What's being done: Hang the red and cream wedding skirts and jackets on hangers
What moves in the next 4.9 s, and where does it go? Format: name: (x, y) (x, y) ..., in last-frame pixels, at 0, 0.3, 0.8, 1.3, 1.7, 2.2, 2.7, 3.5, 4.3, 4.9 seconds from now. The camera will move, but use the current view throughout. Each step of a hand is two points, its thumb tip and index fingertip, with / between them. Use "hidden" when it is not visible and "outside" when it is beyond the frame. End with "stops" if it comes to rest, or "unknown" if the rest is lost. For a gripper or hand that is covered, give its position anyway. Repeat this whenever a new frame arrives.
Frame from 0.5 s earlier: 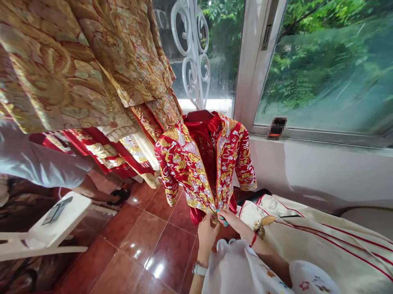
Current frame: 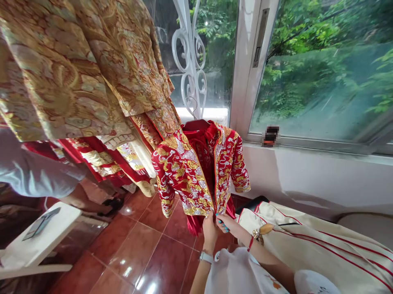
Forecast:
red jacket with gold embroidery: (203, 171) (203, 172) (204, 168) (202, 166) (201, 164) (205, 164) (202, 163) (201, 160) (199, 164) (200, 163)
left hand: (215, 220)/(217, 215) (217, 213)/(215, 208) (213, 198)/(215, 195) (215, 188)/(212, 186) (209, 182)/(210, 180) (207, 181)/(206, 186) (202, 169)/(203, 170) (147, 140)/(150, 143) (208, 180)/(204, 179) (208, 170)/(208, 177)
right hand: (213, 217)/(221, 222) (208, 180)/(216, 185) (212, 186)/(220, 194) (207, 170)/(213, 177) (206, 168)/(210, 176) (200, 155)/(204, 161) (205, 159)/(207, 167) (226, 121)/(224, 122) (202, 166)/(207, 169) (204, 151)/(206, 157)

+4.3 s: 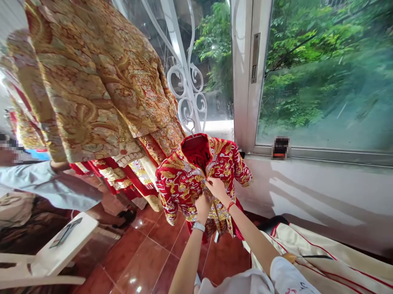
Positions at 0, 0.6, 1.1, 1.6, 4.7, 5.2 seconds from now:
red jacket with gold embroidery: (203, 180) (202, 179) (203, 184) (204, 184) (197, 171) (197, 167)
wooden hanger with black arms: (290, 258) hidden hidden hidden (300, 263) (279, 248)
left hand: (212, 197)/(208, 195) (212, 186)/(212, 193) (201, 214)/(204, 217) (194, 217)/(188, 215) (226, 142)/(220, 138) (217, 143)/(218, 141)
right hand: (205, 182)/(209, 186) (205, 168)/(207, 174) (202, 160)/(206, 166) (201, 161)/(203, 168) (287, 261)/(282, 253) unknown

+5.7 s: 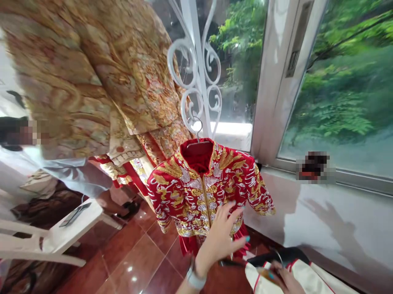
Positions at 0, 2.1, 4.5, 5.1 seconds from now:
wooden hanger with black arms: (270, 276) (198, 153) stops
cream skirt with red trim: (307, 279) hidden outside (202, 256)
left hand: (245, 235)/(243, 205) (168, 235)/(162, 231) unknown

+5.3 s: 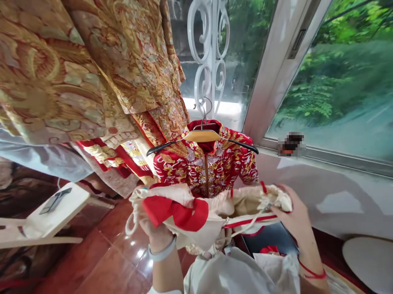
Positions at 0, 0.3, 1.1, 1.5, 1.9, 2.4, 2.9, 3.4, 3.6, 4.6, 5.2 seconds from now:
cream skirt with red trim: (209, 214) (220, 219) (207, 210) (214, 211) (220, 210) (226, 212) (218, 207) (215, 197) (214, 193) (216, 200) (217, 192)
right hand: (273, 204)/(275, 187) (254, 206)/(251, 180) (230, 166)/(226, 165) (218, 168)/(214, 169) (224, 174)/(221, 174) (231, 171)/(228, 168) (224, 152)/(223, 133) (221, 136)/(228, 134) (223, 126)/(228, 131) (225, 128)/(233, 135) (223, 127)/(230, 134)

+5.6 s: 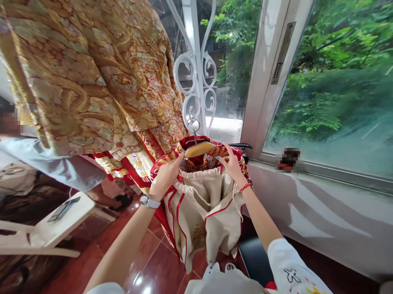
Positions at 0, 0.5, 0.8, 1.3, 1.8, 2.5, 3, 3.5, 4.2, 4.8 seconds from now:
cream skirt with red trim: (206, 208) (193, 220) (201, 212) (208, 202) (206, 199) (202, 192) (204, 194) (194, 196) (184, 198) (187, 197)
left hand: (179, 163)/(182, 152) (182, 165)/(186, 153) (176, 164)/(184, 153) (177, 164)/(186, 151) (175, 168)/(184, 153) (178, 189)/(160, 178) (168, 156)/(174, 147) (167, 189)/(167, 178) (133, 196)/(133, 172) (139, 209)/(132, 191)
right hand: (218, 158)/(218, 152) (216, 214)/(214, 206) (242, 179)/(240, 179) (251, 147)/(247, 145) (244, 125)/(241, 124) (233, 171)/(231, 154) (238, 158)/(228, 151) (226, 164)/(221, 149) (156, 169)/(171, 167) (201, 206)/(200, 198)

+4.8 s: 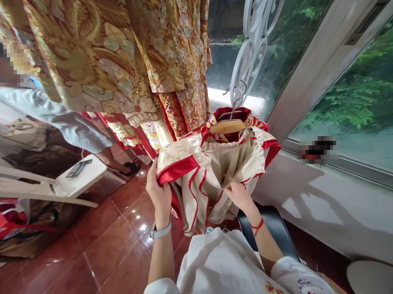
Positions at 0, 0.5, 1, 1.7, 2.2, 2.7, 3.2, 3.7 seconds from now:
left hand: (163, 181)/(156, 162) (232, 210)/(233, 204) (232, 212)/(237, 206) (226, 210)/(230, 209) (224, 209)/(227, 209) (223, 205)/(222, 209) stops
right hand: (223, 185)/(221, 177) (234, 204)/(229, 202) (235, 206)/(236, 210) (231, 207)/(239, 213) (223, 205)/(232, 213) (220, 202)/(229, 212) (223, 203)/(232, 210) (223, 201)/(232, 210)

